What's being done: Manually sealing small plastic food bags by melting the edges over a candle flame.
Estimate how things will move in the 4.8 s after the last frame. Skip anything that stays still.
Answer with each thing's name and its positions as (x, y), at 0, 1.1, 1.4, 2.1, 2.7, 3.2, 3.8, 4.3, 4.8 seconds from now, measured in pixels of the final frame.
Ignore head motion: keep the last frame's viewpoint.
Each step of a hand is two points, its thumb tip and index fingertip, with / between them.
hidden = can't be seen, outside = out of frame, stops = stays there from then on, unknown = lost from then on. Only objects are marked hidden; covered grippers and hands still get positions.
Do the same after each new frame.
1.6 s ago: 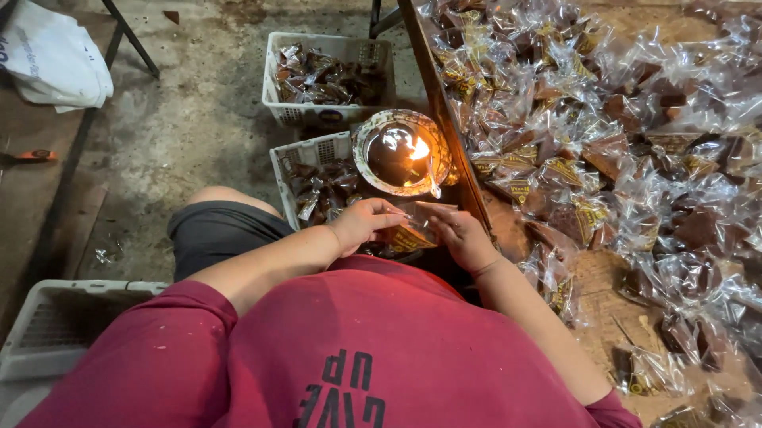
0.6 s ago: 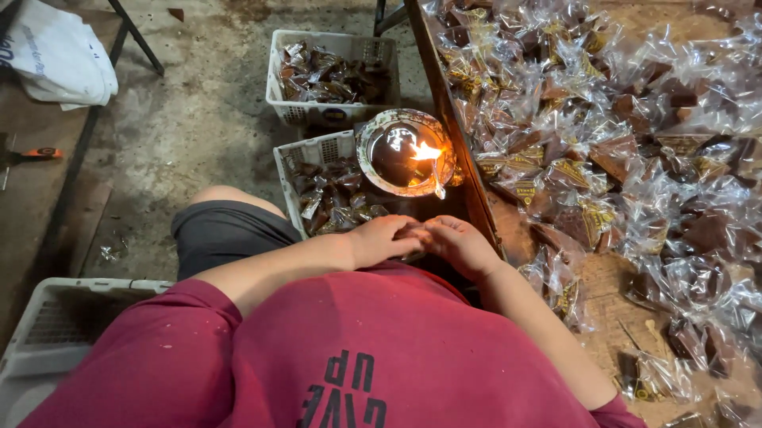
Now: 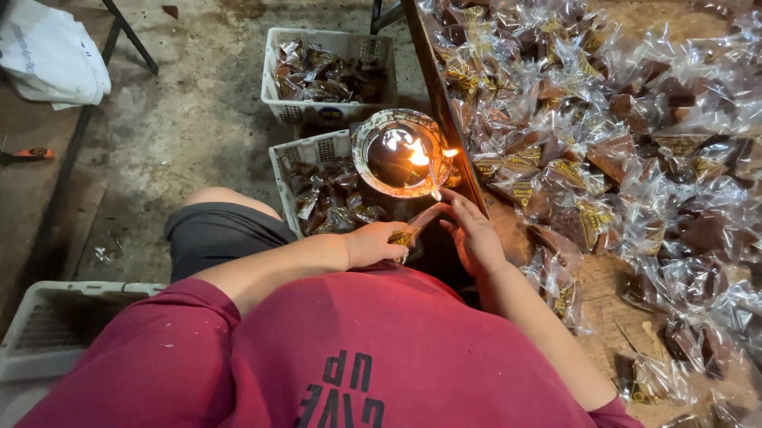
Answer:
clear bag of brown sweet with yellow label: (416, 227) (416, 228) (405, 193) (425, 216) (399, 233) hidden hidden hidden hidden
clear bag of brown sweet with yellow label: (516, 193) (516, 193) (516, 193) (516, 193) (516, 193) (512, 198) (440, 206) (400, 211) (412, 233)
left hand: (411, 255)/(413, 231) (425, 261)/(420, 235) (413, 207)/(412, 217) (429, 238)/(426, 233) (402, 218)/(405, 217) (384, 220)/(372, 216) (404, 231)/(395, 199) (399, 222)/(396, 206) (406, 234)/(401, 217)
right hand: (449, 203)/(439, 192) (433, 212)/(433, 218) (473, 193)/(467, 186) (435, 207)/(429, 206) (450, 196)/(446, 201) (497, 208)/(518, 191) (430, 216)/(448, 197) (435, 208)/(440, 203) (437, 210)/(439, 190)

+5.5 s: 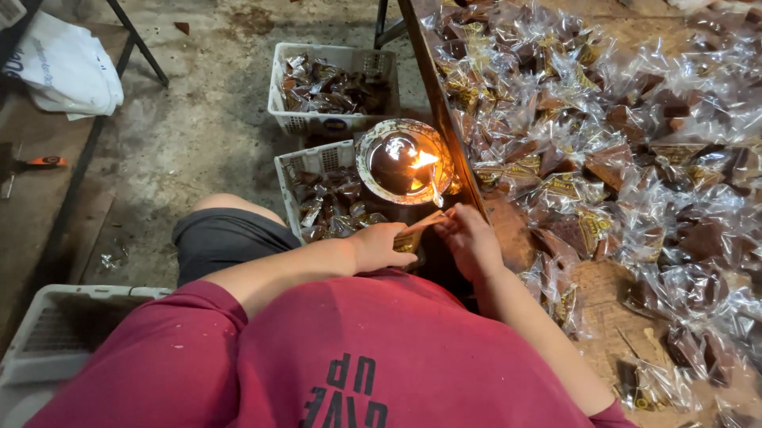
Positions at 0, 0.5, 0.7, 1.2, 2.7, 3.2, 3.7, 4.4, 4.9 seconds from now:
clear bag of brown sweet with yellow label: (416, 231) (415, 217) (405, 187) (426, 207) hidden hidden hidden hidden hidden
clear bag of brown sweet with yellow label: (517, 178) (517, 178) (517, 178) (517, 178) (405, 229) (407, 212) (402, 216) (414, 243) (415, 240)
left hand: (417, 263)/(410, 238) (416, 238)/(413, 224) (412, 195)/(410, 203) (427, 221)/(426, 224) (400, 223)/(405, 216) (404, 227)/(399, 204) (406, 226)/(399, 205) (407, 226)/(402, 225) (419, 253)/(419, 228)
right hand: (444, 223)/(442, 215) (481, 194)/(478, 192) (476, 196)/(475, 186) (445, 206)/(441, 198) (439, 220)/(444, 212) (429, 217)/(431, 222) (414, 229)/(420, 226) (433, 220)/(440, 197) (430, 219)/(435, 234)

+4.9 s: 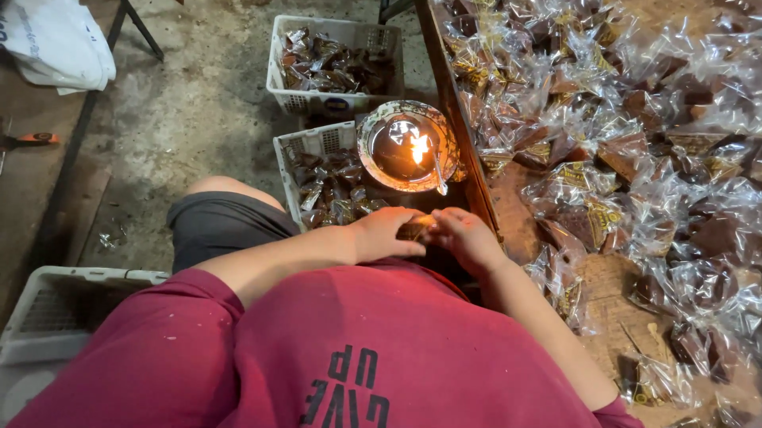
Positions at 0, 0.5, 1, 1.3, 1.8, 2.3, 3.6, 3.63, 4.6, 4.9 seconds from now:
clear bag of brown sweet with yellow label: (418, 229) (432, 215) (402, 184) (427, 218) (407, 234) hidden hidden hidden hidden hidden
clear bag of brown sweet with yellow label: (587, 219) (587, 219) (587, 219) (587, 219) (587, 219) (575, 219) (399, 215) (396, 216) (398, 217) (415, 225)
left hand: (422, 244)/(423, 217) (427, 231)/(426, 227) (407, 176)/(407, 193) (424, 216)/(425, 212) (417, 221)/(414, 200) (385, 215)/(372, 212) (395, 198)/(404, 193) (395, 196)/(407, 194) (392, 200)/(389, 191) (417, 252)/(411, 223)
right hand: (434, 209)/(440, 224) (472, 189)/(461, 181) (475, 188)/(465, 182) (448, 195)/(443, 191) (431, 210)/(433, 222) (508, 205)/(546, 199) (419, 212)/(418, 208) (418, 211)/(413, 208) (431, 212)/(436, 225) (446, 203)/(443, 212)

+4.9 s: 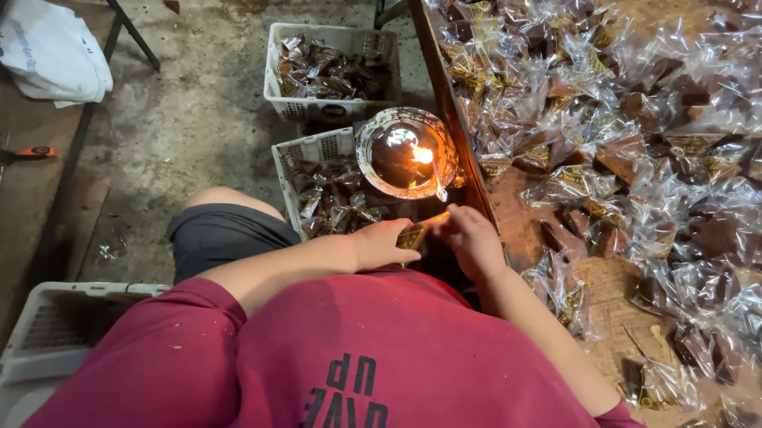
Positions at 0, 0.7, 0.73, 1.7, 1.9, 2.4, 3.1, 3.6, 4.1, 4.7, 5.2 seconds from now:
clear bag of brown sweet with yellow label: (418, 232) (409, 194) (407, 194) (391, 240) hidden hidden hidden hidden hidden hidden hidden
clear bag of brown sweet with yellow label: (558, 233) (558, 233) (558, 233) (558, 233) (555, 225) (460, 215) (407, 217) (404, 229) (411, 236) (411, 236) (404, 239)
left hand: (421, 259)/(413, 229) (414, 191)/(412, 203) (412, 189)/(412, 202) (398, 228)/(390, 213) (385, 223)/(351, 211) (408, 244)/(401, 204) (399, 228)/(392, 201) (404, 228)/(405, 213) (400, 224)/(399, 224) (402, 230)/(406, 214) (412, 260)/(409, 229)
right hand: (448, 208)/(446, 218) (464, 197)/(457, 192) (463, 197)/(456, 192) (465, 203)/(468, 206) (527, 217)/(551, 211) (441, 232)/(452, 205) (448, 210)/(449, 215) (428, 225)/(417, 203) (439, 220)/(470, 178) (426, 225)/(432, 239) (429, 223)/(427, 206)

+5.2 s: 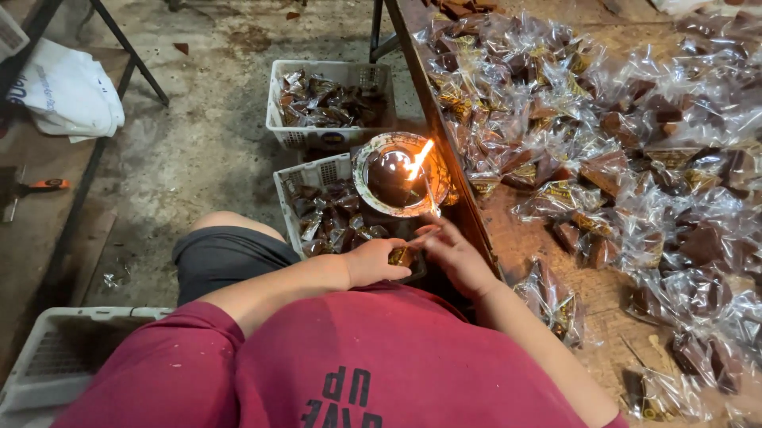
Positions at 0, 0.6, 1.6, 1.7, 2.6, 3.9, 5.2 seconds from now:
clear bag of brown sweet with yellow label: (404, 254) (404, 257) (338, 263) (337, 263) (338, 265) (338, 264) (343, 269)
left hand: (413, 276)/(409, 246) (407, 281)/(407, 251) (342, 284)/(329, 270) (343, 285)/(330, 270) (340, 279)/(330, 269) (343, 281)/(330, 271) (358, 268)/(354, 264)
right hand: (427, 239)/(425, 223) (423, 239)/(415, 242) (475, 213)/(495, 197) (478, 212)/(494, 198) (498, 203)/(495, 205) (497, 204)/(494, 205) (466, 222)/(488, 214)

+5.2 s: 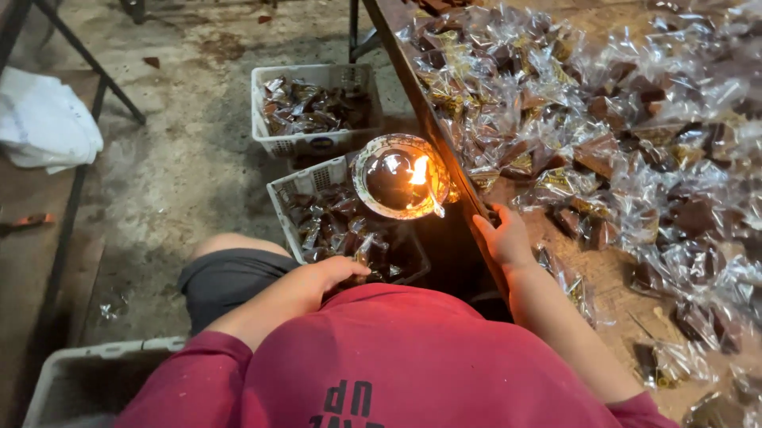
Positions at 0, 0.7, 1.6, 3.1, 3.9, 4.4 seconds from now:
clear bag of brown sweet with yellow label: (357, 276) (373, 241) (417, 217) hidden hidden hidden
clear bag of brown sweet with yellow label: (586, 214) (586, 214) (586, 214) (587, 216) (379, 256) (374, 255)
left hand: (371, 273)/(365, 269) (383, 260)/(387, 245) (366, 243)/(371, 240) (358, 244)/(357, 237) (369, 267)/(373, 244) (364, 246)/(363, 243)
right hand: (474, 217)/(493, 207) (403, 233)/(408, 220) (417, 197)/(418, 211) (564, 210)/(589, 205) (394, 249)/(400, 237) (386, 243)/(392, 231)

